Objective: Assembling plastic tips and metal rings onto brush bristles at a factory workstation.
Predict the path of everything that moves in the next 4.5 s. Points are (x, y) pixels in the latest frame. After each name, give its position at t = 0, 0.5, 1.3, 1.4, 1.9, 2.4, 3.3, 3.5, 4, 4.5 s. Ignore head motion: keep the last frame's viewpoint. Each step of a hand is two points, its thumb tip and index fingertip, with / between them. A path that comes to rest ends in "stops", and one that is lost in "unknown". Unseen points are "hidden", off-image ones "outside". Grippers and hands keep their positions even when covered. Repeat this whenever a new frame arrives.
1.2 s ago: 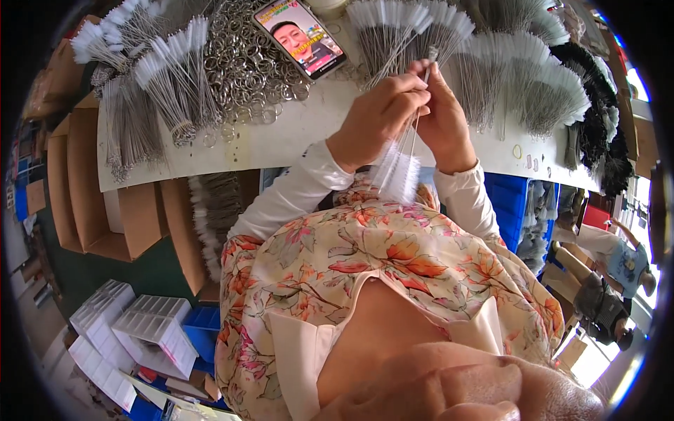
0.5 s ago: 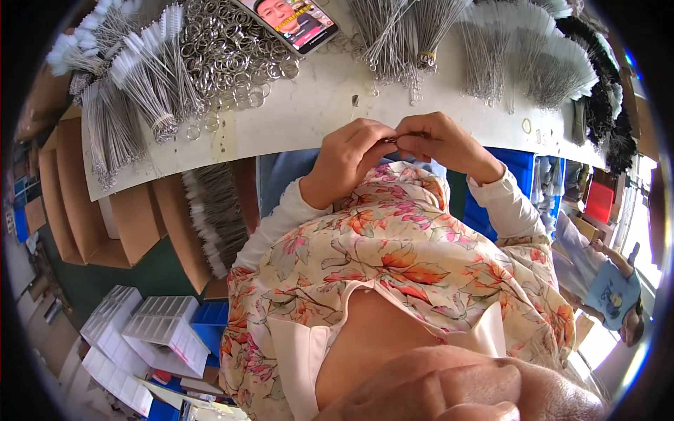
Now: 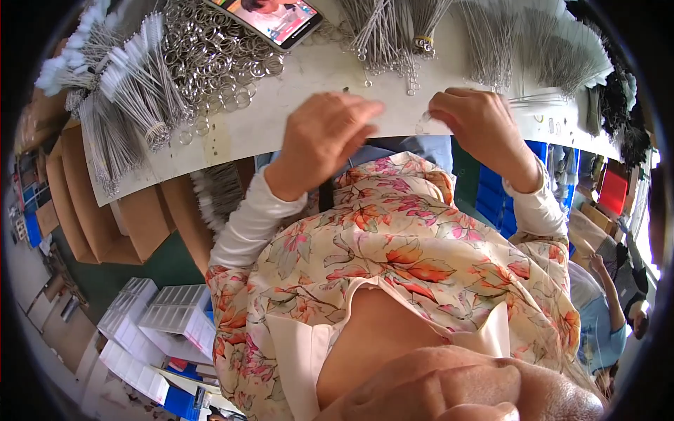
small bunch of white-bristled wire brushes: (513, 103) (501, 122) (453, 105) (446, 100) (384, 111) (403, 104) (336, 111) (336, 122) (334, 128) (323, 116)
metal key ring: hidden hidden (318, 40) (309, 55) (318, 94) (312, 118) (294, 117) (298, 127) (293, 120) (280, 109)
left hand: (375, 132)/(383, 107) (226, 10)/outside (323, 48)/(319, 45) (304, 54)/(305, 57) (303, 85)/(313, 74) (295, 116)/(307, 95) (287, 118)/(285, 88) (283, 132)/(286, 101) (288, 132)/(285, 101) (274, 116)/(274, 85)
right hand: (438, 116)/(443, 109) (442, 116)/(439, 116) (395, 95)/(397, 92) (389, 87)/(387, 81) (333, 122)/(328, 113) (334, 149)/(325, 139) (305, 108)/(302, 111) (311, 127)/(307, 126) (304, 116)/(302, 118) (304, 120)/(302, 117)

